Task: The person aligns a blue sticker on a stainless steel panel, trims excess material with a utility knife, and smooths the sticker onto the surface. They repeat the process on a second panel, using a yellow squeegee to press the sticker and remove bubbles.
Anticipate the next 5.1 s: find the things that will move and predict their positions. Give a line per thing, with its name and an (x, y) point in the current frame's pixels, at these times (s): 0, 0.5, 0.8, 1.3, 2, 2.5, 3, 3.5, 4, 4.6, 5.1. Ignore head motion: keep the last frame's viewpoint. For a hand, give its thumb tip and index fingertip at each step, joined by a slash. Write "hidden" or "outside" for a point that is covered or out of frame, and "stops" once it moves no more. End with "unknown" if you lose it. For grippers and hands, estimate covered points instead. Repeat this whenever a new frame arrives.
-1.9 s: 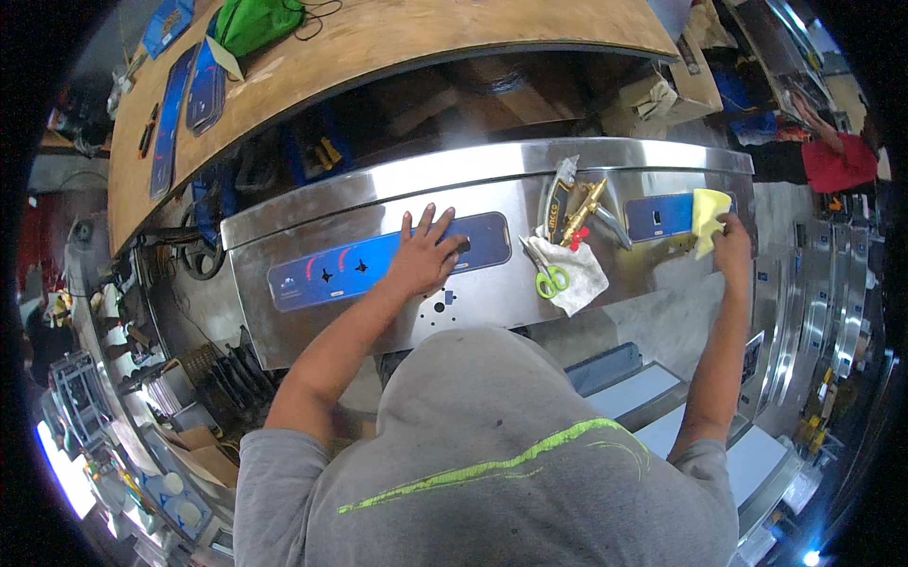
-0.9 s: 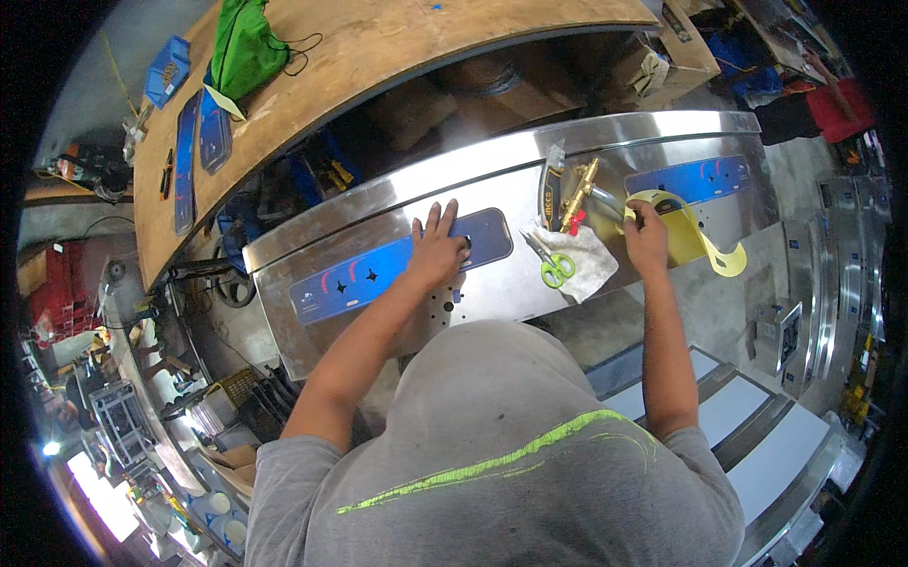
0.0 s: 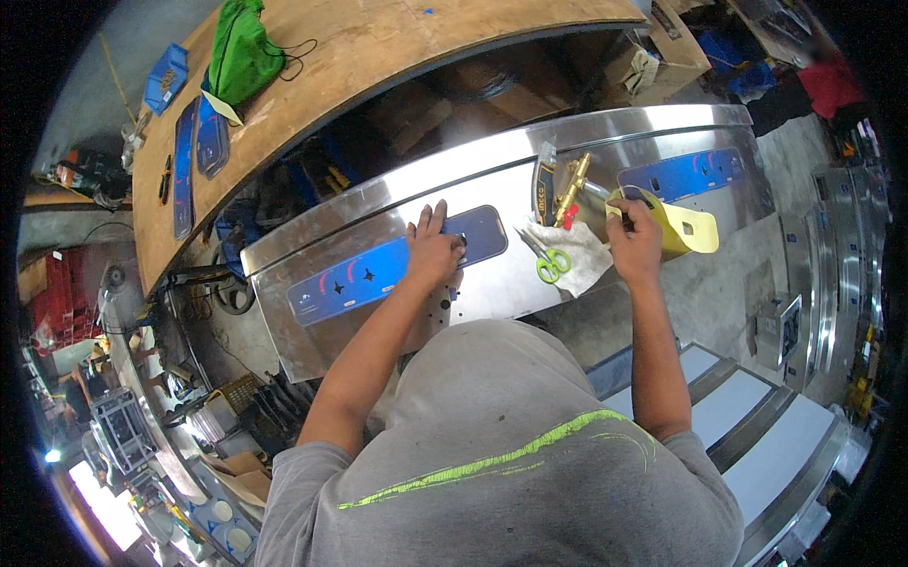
yellow sticker backing paper: (672, 224) (545, 205) (397, 241) (305, 278) (327, 231) (425, 194) (407, 188) (408, 198) stops
grey and orange Ingco utility knife: (543, 184) (543, 184) (543, 184) (543, 184) (548, 190) (496, 242) (486, 249) (481, 251) (484, 255) (477, 262) (476, 260)
left hand: (461, 252)/(461, 245) (436, 262)/(447, 248) (353, 285)/(343, 268) (291, 308)/(273, 300) (394, 256)/(368, 223) (451, 247)/(433, 200) (454, 257)/(426, 192) stops
right hand: (612, 222)/(612, 207) (492, 291)/(471, 276) (456, 310)/(438, 295) (559, 229)/(564, 219) (564, 175)/(544, 162) (486, 248)/(502, 221) (484, 257)/(502, 233) (478, 254)/(500, 236) (478, 258)/(499, 240) stops

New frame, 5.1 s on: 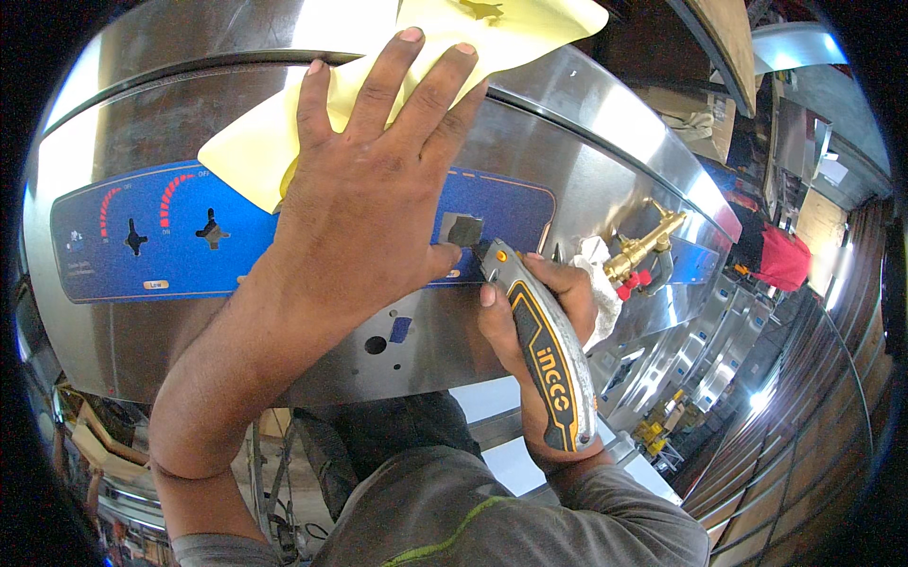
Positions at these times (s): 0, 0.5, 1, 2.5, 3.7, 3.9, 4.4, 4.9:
yellow sticker backing paper: (406, 72) (403, 75) (402, 76) (386, 81) (388, 88) (388, 89) (387, 86) (371, 85)
grey and orange Ingco utility knife: (545, 343) (539, 344) (533, 345) (536, 350) (519, 348) (532, 351) (533, 341) (560, 298)
right hand: (476, 291)/(528, 265) (464, 285)/(522, 265) (464, 281)/(521, 266) (475, 286)/(522, 262) (471, 285)/(519, 271) (474, 287)/(522, 271) (469, 280)/(518, 261) (495, 300)/(514, 247)

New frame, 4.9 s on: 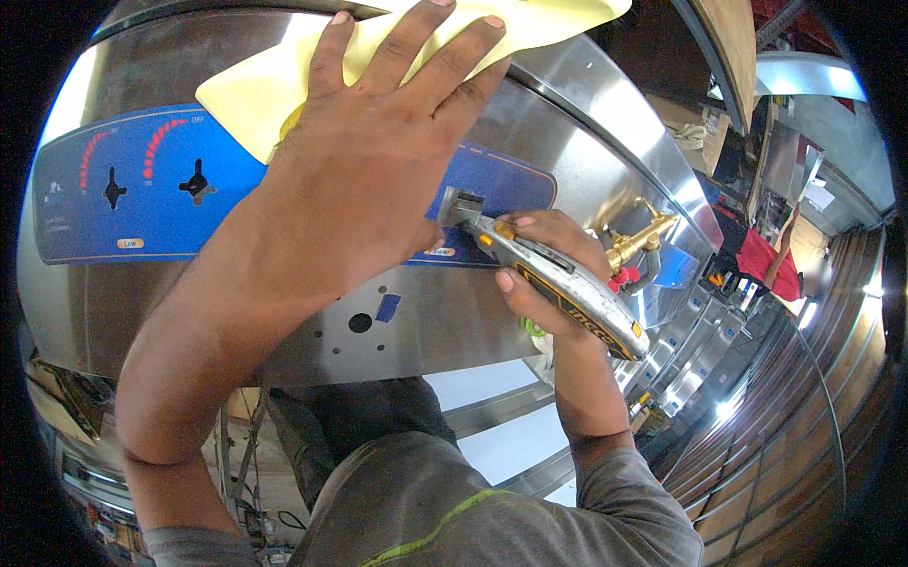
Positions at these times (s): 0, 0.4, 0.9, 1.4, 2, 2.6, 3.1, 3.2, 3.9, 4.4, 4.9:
yellow sticker backing paper: (390, 50) (399, 49) (395, 48) (391, 48) (387, 49) (384, 48) (388, 54) (390, 52) (401, 57) (436, 41) (437, 49)
grey and orange Ingco utility knife: (560, 283) (549, 300) (529, 321) (519, 323) (564, 278) (544, 296) (540, 303) (542, 301) (550, 285) (550, 301) (552, 300)
right hand: (490, 282)/(515, 229) (468, 274)/(513, 230) (447, 259)/(512, 233) (442, 259)/(502, 236) (495, 285)/(517, 229) (495, 302)/(500, 258) (497, 294)/(494, 273) (499, 294)/(492, 271) (502, 287)/(496, 265) (510, 289)/(485, 265) (524, 304)/(493, 272)

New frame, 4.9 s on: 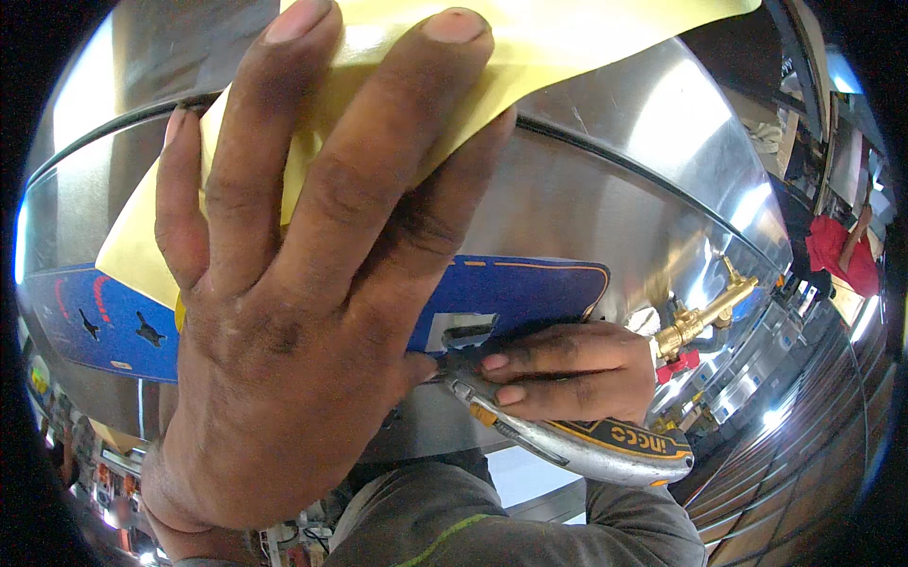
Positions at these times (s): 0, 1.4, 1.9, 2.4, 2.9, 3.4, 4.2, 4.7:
yellow sticker backing paper: (390, 71) (391, 74) (483, 103) (567, 178) (577, 133) (590, 139) (565, 170) (568, 124)
grey and orange Ingco utility knife: (567, 439) (567, 438) (604, 415) (590, 426) (579, 433) (572, 435) (556, 437) (551, 433)
left hand: (304, 266)/(479, 42) (370, 323)/(462, 138) (426, 318)/(428, 302) (405, 336)/(403, 321) (398, 301)/(393, 295) (438, 345)/(433, 323) (438, 343)/(431, 320) (438, 328)/(420, 313)
right hand: (534, 435)/(497, 398) (515, 418)/(506, 395) (520, 415)/(585, 366) (502, 404)/(563, 367) (490, 408)/(535, 372) (493, 409)/(543, 377) (477, 403)/(525, 382) (463, 392)/(517, 352)

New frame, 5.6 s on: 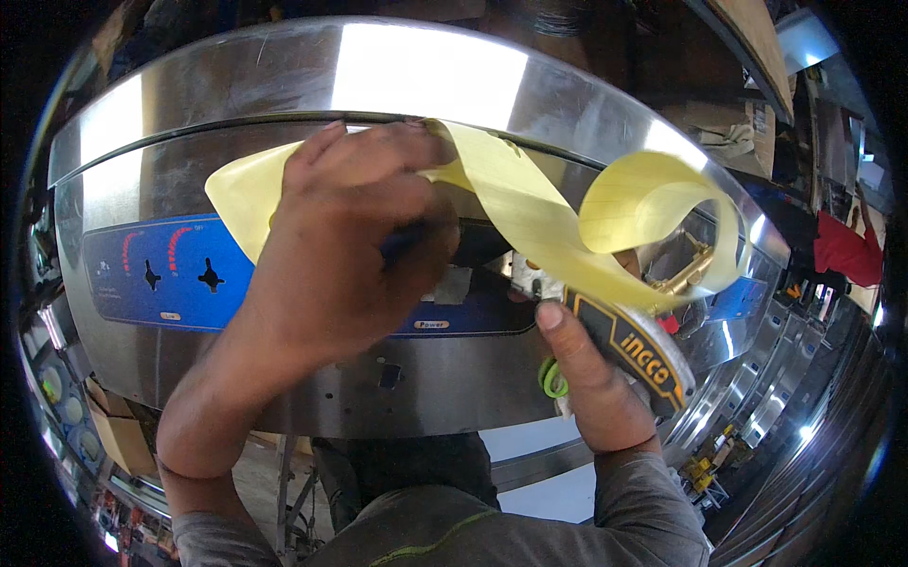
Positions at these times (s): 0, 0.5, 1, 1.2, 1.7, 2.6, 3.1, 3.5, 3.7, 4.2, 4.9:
yellow sticker backing paper: (518, 191) (509, 116) (484, 131) (508, 131) (492, 131) (438, 431) (292, 524) (141, 504) (131, 500) (117, 442) (304, 409)
grey and orange Ingco utility knife: (613, 326) (576, 356) (565, 365) (571, 363) (586, 345) (485, 455) (227, 495) (112, 472) (91, 458) (130, 483) (527, 283)
left hand: (422, 244)/(437, 199) (418, 189)/(411, 178) (419, 202)/(409, 187) (424, 208)/(416, 190) (424, 197)/(422, 184) (352, 491)/(338, 478) (235, 490)/(252, 474) (87, 478)/(88, 472) (94, 497)/(93, 479) (137, 430)/(137, 411) (263, 379)/(266, 383)
right hand: (531, 314)/(568, 250) (489, 344)/(531, 290) (480, 342)/(520, 302) (482, 342)/(526, 300) (499, 346)/(543, 284) (433, 493)/(433, 405) (257, 543)/(233, 502) (130, 518)/(120, 468) (122, 499)/(110, 465) (145, 494)/(108, 468) (531, 318)/(572, 270)

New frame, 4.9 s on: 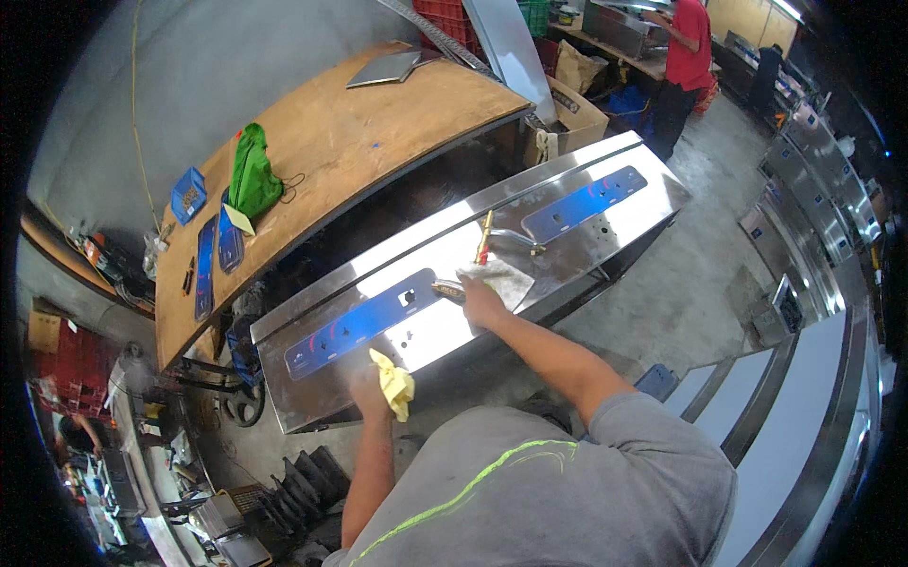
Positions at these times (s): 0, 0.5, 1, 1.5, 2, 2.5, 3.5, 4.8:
yellow sticker backing paper: (394, 384) (545, 307) (666, 225) (692, 200) (696, 162) (676, 121) (593, 59) (584, 84)
grey and orange Ingco utility knife: (450, 292) (464, 275) hidden hidden hidden hidden hidden hidden
left hand: (371, 364)/(374, 370) (539, 278)/(533, 287) (670, 209)/(663, 211) (690, 184)/(684, 187) (692, 149)/(687, 152) (668, 111)/(666, 115) (585, 51)/(584, 55) (615, 107)/(612, 116)
right hand: (465, 303)/(464, 277) (771, 257)/(764, 245) (790, 189)/(779, 172) (812, 156)/(804, 143) (781, 103)/(772, 92) (739, 60)/(729, 50) (583, 55)/(581, 60) (585, 78)/(583, 80)

